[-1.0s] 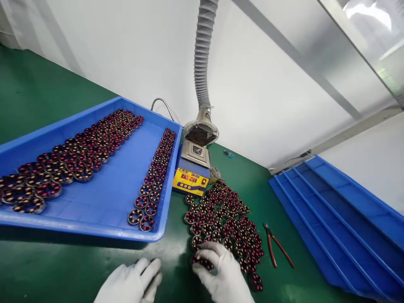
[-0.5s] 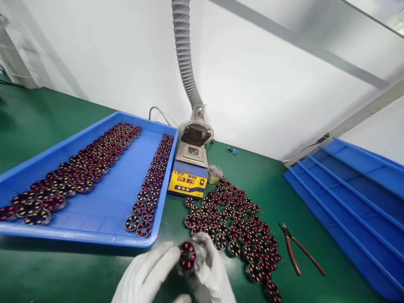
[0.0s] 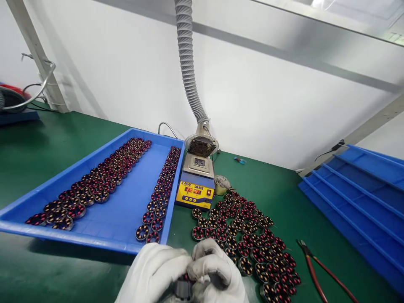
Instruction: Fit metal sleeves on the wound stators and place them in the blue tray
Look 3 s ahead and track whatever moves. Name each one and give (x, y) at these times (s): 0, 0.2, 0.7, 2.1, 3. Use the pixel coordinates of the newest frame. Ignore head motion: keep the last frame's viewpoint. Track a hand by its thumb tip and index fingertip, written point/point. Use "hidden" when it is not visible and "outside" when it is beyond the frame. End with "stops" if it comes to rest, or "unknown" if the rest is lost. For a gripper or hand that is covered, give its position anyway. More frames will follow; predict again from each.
wound stator with metal sleeve: (184, 284) (186, 284) (178, 273) (184, 254) (184, 263)
left hand: (190, 298)/(190, 264) (180, 299)/(183, 264) (167, 274)/(175, 256) (176, 252)/(182, 253) (181, 257)/(185, 256)
right hand: (187, 278)/(188, 278) (217, 263)/(206, 267) unknown

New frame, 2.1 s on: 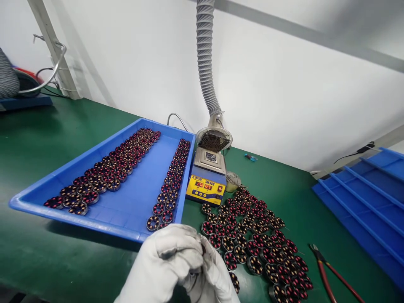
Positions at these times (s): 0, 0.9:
wound stator with metal sleeve: (201, 252) (202, 262)
left hand: (194, 251)/(202, 253) (200, 256)/(205, 256)

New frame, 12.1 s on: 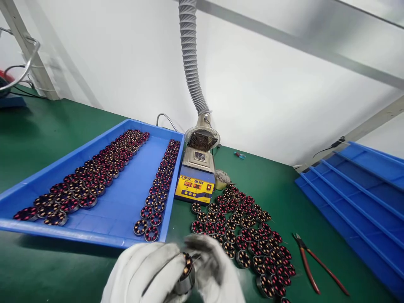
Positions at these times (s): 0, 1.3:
right hand: (192, 256)/(195, 244) (189, 255)/(176, 243)

